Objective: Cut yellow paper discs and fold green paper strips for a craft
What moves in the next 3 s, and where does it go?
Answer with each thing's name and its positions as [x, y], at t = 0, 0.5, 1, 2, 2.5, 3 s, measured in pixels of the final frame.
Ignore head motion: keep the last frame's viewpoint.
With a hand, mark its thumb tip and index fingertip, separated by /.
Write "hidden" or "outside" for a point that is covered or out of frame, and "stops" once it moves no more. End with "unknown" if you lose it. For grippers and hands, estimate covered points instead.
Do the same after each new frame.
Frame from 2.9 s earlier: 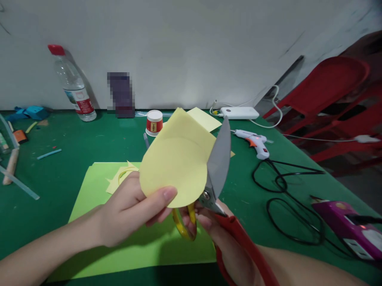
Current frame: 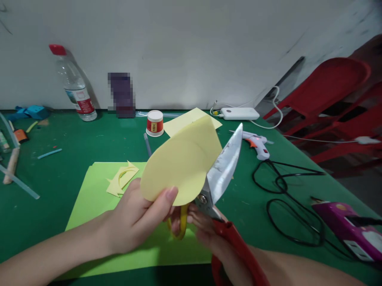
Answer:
yellow paper disc: [175, 168] [177, 172] [177, 171] [179, 174] [180, 176] [175, 170]
left hand: [177, 188]/[178, 229] [180, 194]/[180, 235] [178, 195]/[183, 231] [181, 194]/[180, 224] [183, 197]/[185, 233] [177, 191]/[165, 230]
right hand: [193, 221]/[180, 223] [195, 227]/[175, 216] [200, 226]/[171, 216] [190, 235]/[172, 233] unknown

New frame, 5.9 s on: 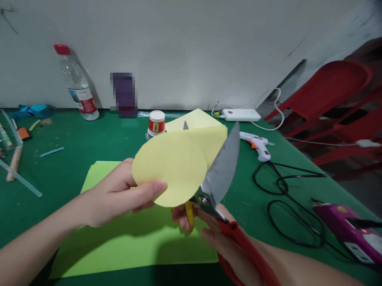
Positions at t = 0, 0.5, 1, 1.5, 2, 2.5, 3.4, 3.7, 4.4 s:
yellow paper disc: [170, 168] [170, 170] [169, 172] [170, 174] [167, 169] [169, 172] [170, 171] [170, 171] [158, 170]
left hand: [167, 188]/[147, 213] [171, 190]/[160, 220] [168, 191]/[168, 223] [164, 193]/[158, 222] [169, 191]/[146, 215] [164, 189]/[150, 215] [165, 189]/[148, 214] [166, 189]/[142, 211] [151, 186]/[143, 198]
right hand: [197, 223]/[187, 230] [195, 218]/[180, 213] [200, 218]/[181, 217] [197, 214]/[189, 221] unknown

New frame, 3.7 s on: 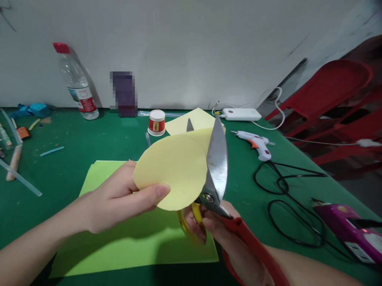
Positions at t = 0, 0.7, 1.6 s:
yellow paper disc: [171, 171] [160, 169] [160, 178]
large scissors with red and yellow handles: [213, 203] [207, 206] [203, 202]
left hand: [167, 190]/[143, 211] [152, 186]/[144, 198] [153, 193]/[135, 202]
right hand: [200, 214]/[198, 230] [198, 213]/[194, 226] [193, 212]/[186, 224]

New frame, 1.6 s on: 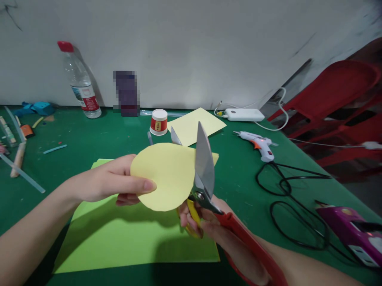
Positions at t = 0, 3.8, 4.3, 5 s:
yellow paper disc: [164, 176] hidden hidden [176, 210]
large scissors with red and yellow handles: [205, 201] [194, 207] [197, 207] [216, 181]
right hand: [196, 210]/[188, 222] [186, 229]/[184, 227] [188, 219]/[192, 229] [188, 203]/[191, 180]

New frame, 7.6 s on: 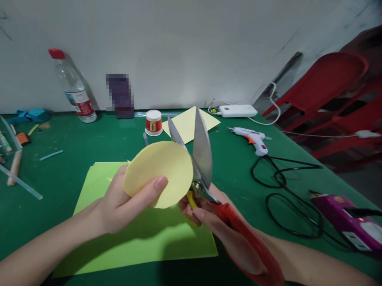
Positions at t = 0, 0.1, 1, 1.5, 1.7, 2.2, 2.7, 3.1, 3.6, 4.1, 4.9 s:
left hand: [166, 180]/[156, 206] [166, 181]/[157, 205] [168, 180]/[159, 204] [167, 183]/[174, 196] [166, 183]/[168, 196] [164, 180]/[156, 203] [166, 183]/[158, 207] [164, 183]/[159, 204] [168, 184]/[162, 202] [170, 180]/[167, 200] [166, 183]/[160, 200]

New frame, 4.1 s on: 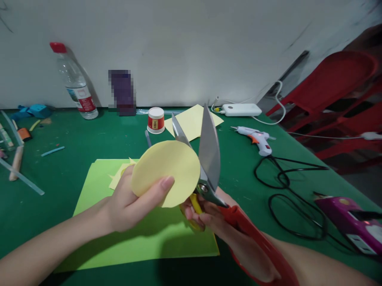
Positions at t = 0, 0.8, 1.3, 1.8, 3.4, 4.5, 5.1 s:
yellow paper disc: [166, 173] [163, 174] [162, 174] [162, 173] [153, 167] [158, 175] [155, 177]
large scissors with red and yellow handles: [208, 193] [207, 194] [208, 194] [208, 195] [204, 197] hidden [202, 199]
left hand: [175, 179]/[172, 199] [171, 181]/[165, 199] [171, 183]/[163, 203] [169, 184]/[161, 204] [156, 179]/[161, 175] [163, 185]/[171, 183] [159, 188]/[166, 189]

